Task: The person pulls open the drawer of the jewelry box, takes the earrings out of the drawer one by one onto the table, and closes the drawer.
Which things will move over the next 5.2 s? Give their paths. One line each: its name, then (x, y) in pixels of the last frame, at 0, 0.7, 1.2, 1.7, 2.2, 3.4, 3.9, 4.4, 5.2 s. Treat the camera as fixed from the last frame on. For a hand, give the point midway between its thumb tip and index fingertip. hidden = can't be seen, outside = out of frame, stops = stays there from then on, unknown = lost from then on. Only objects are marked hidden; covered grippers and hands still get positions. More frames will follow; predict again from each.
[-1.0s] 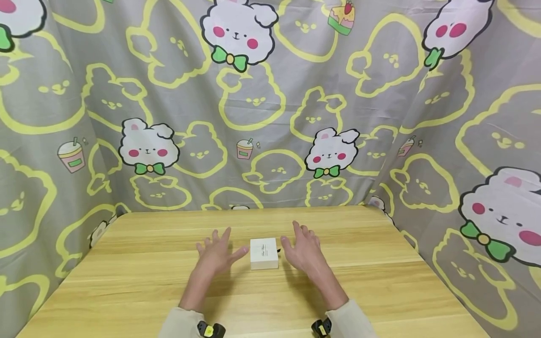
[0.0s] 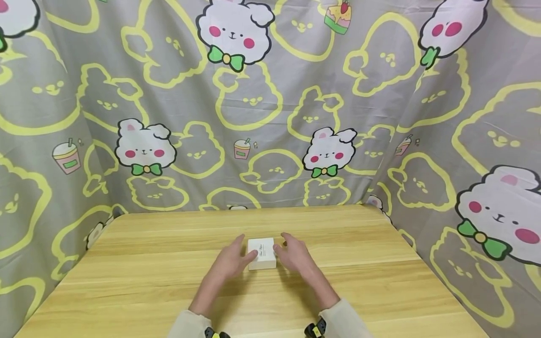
left hand: (249, 245) (255, 249) (257, 252) (257, 253) (255, 253) (260, 254) (268, 257) stops
right hand: (279, 241) (273, 245) (272, 246) (272, 246) (272, 249) (271, 254) stops

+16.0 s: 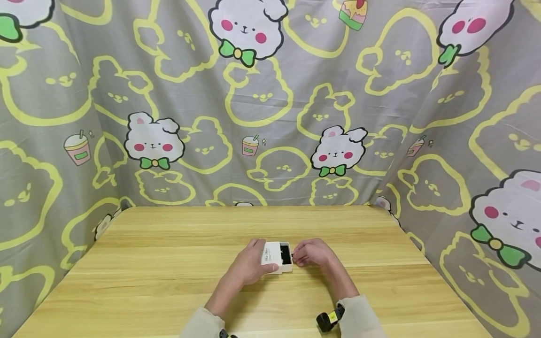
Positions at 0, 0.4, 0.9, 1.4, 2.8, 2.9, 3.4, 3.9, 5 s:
right hand: (294, 258) (296, 258) (298, 258) (300, 258) (300, 257) (300, 257) (302, 254) (302, 248) (293, 242)

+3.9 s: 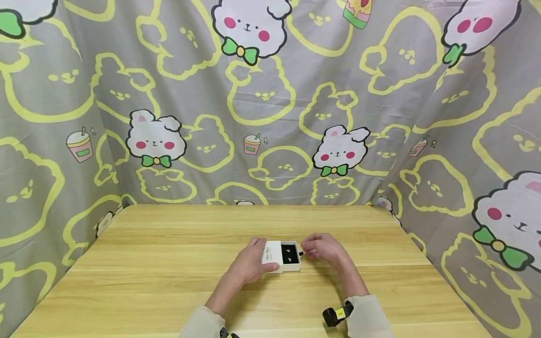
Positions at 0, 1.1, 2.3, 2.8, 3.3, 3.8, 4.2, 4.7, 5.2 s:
right hand: (303, 247) (294, 241) (288, 246) (288, 250) (289, 251) (288, 253) stops

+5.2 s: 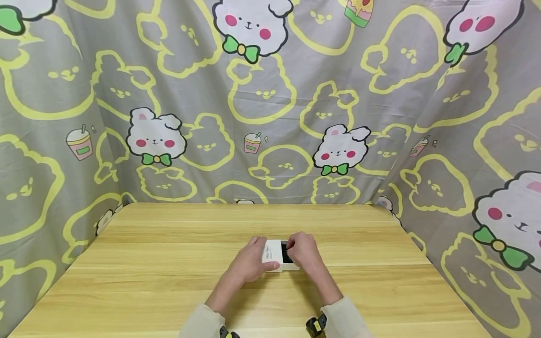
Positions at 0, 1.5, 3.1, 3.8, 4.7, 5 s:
small stud earring: hidden (288, 248) (289, 247) (294, 245) (302, 243) (305, 243)
right hand: (290, 255) (291, 254) (292, 253) (296, 248) (305, 244) (307, 244)

